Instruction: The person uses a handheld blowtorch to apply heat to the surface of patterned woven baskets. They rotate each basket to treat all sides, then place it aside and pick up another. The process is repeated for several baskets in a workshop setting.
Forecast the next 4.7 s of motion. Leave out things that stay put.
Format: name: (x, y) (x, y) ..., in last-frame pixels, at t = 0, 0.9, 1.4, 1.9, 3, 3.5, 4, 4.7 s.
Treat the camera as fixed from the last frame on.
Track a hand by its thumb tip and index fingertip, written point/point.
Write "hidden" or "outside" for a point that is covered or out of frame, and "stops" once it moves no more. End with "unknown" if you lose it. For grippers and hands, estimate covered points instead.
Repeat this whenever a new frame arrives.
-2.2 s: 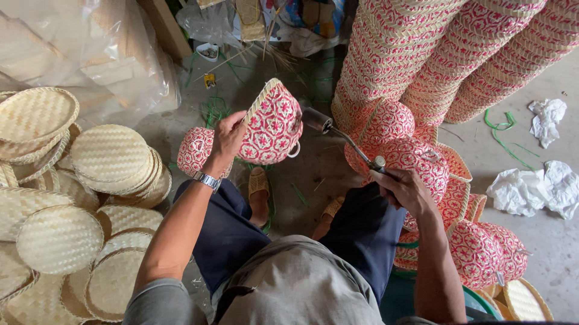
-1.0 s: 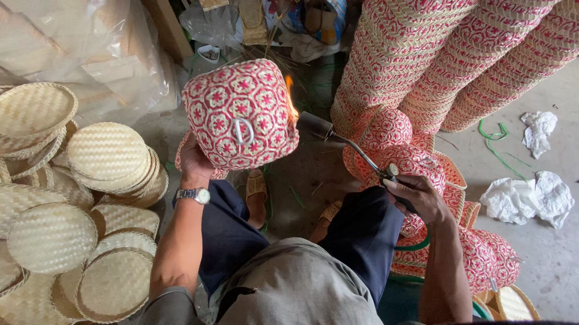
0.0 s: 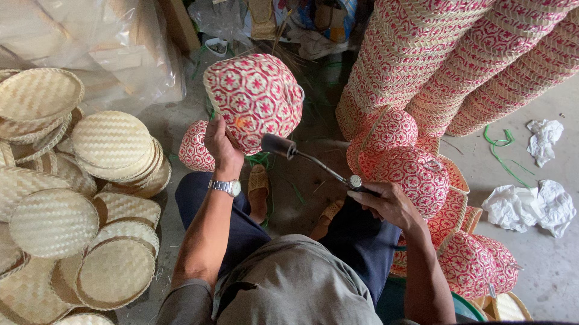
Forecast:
handheld gas blowtorch: (318, 163) (364, 117) (394, 108) (398, 106) (393, 109) (385, 106) (386, 108) (379, 127)
red patterned woven basket: (254, 101) (207, 92) (194, 128) (198, 137) (202, 129) (201, 134) (208, 134) (208, 134)
red patterned woven basket: (412, 178) (412, 178) (412, 178) (412, 178) (412, 178) (412, 178) (412, 178) (399, 175)
left hand: (217, 118)/(223, 113) (170, 106)/(174, 97) (173, 149)/(174, 143) (181, 153)/(192, 160) (207, 119)/(204, 115) (213, 141)/(204, 120) (266, 124)/(266, 109) (416, 164)/(421, 142)
right hand: (355, 194)/(358, 200) (387, 163)/(389, 178) (412, 158)/(414, 170) (405, 147)/(413, 164) (408, 153)/(410, 158) (396, 148)/(397, 151) (393, 147)/(394, 151) (397, 174)/(407, 162)

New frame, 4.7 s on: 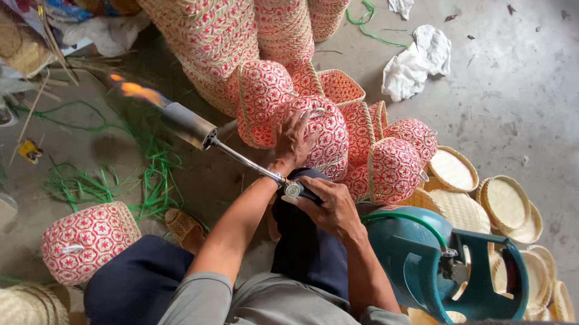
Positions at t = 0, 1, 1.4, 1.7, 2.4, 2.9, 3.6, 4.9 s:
handheld gas blowtorch: (242, 160) (329, 137) (208, 206) (187, 233) (208, 202) (233, 178) (245, 150) (235, 169)
red patterned woven basket: (313, 135) (201, 101) (85, 135) (42, 156) (50, 181) (69, 207) (98, 218) (55, 157)
left hand: (316, 136)/(307, 110) (144, 122)/(141, 112) (1, 199)/(6, 185) outside outside outside outside (59, 217)/(63, 197)
right hand: (298, 201)/(299, 179) (356, 201)/(354, 200) (266, 238)/(272, 223) (247, 255)/(246, 235) (276, 226)/(268, 209) (299, 196)/(295, 194) (317, 169)/(330, 180) (294, 190)/(309, 199)

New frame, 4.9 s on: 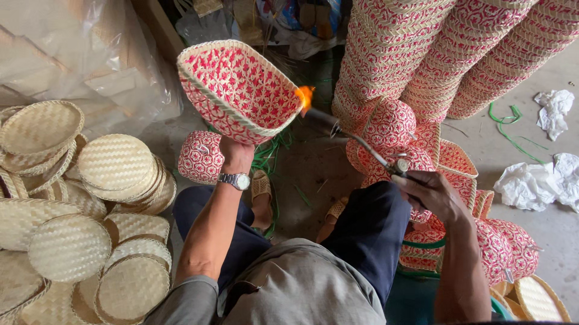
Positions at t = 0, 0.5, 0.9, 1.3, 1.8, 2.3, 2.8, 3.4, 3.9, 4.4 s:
handheld gas blowtorch: (361, 143) (345, 139) (339, 149) (354, 131) (356, 133) (349, 137) (356, 111) (360, 88) (345, 90) (345, 109)
red patterned woven basket: (239, 91) (242, 92) (247, 97) (255, 115) (257, 133) (254, 127) (262, 128) (299, 149) (334, 184) (316, 161)
left hand: (228, 121)/(236, 112) (218, 127)/(223, 127) (213, 122)/(218, 120) (214, 115)/(216, 110) (217, 117)/(224, 113) (215, 128)/(227, 119) (232, 133)/(249, 123) (268, 149)/(290, 140) (281, 177)/(293, 159) (273, 184)/(289, 176)
right hand: (398, 179)/(403, 195) (381, 180)/(388, 197) (377, 180)/(378, 186) (390, 171)/(389, 179) (393, 168)/(397, 183) (378, 168)/(383, 180) (365, 162)/(375, 172) (353, 145)/(363, 152) (358, 140)/(367, 142) (357, 162)/(368, 153)

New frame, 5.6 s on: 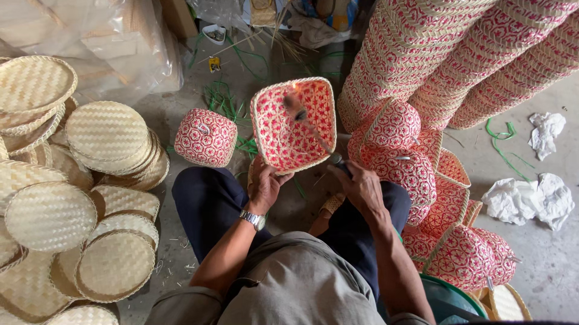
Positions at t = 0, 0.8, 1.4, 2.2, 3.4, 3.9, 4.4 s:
handheld gas blowtorch: (318, 137) (325, 144) (336, 144) (340, 142) (367, 157) (347, 157) (338, 155)
red patterned woven basket: (293, 125) (277, 103) (267, 101) (288, 122) (269, 114) (273, 113) (275, 115)
left hand: (272, 164)/(270, 147) (262, 153)/(240, 130) (257, 152)/(231, 129) (260, 157)/(258, 140) (238, 80)/(243, 69) (263, 97)/(263, 79) (260, 110)/(256, 92)
right hand: (333, 169)/(341, 167) (339, 175)/(349, 176) (350, 181)/(358, 178) (354, 178)/(361, 178) (391, 197)/(394, 215) (371, 192)/(374, 208) (362, 188)/(365, 202)

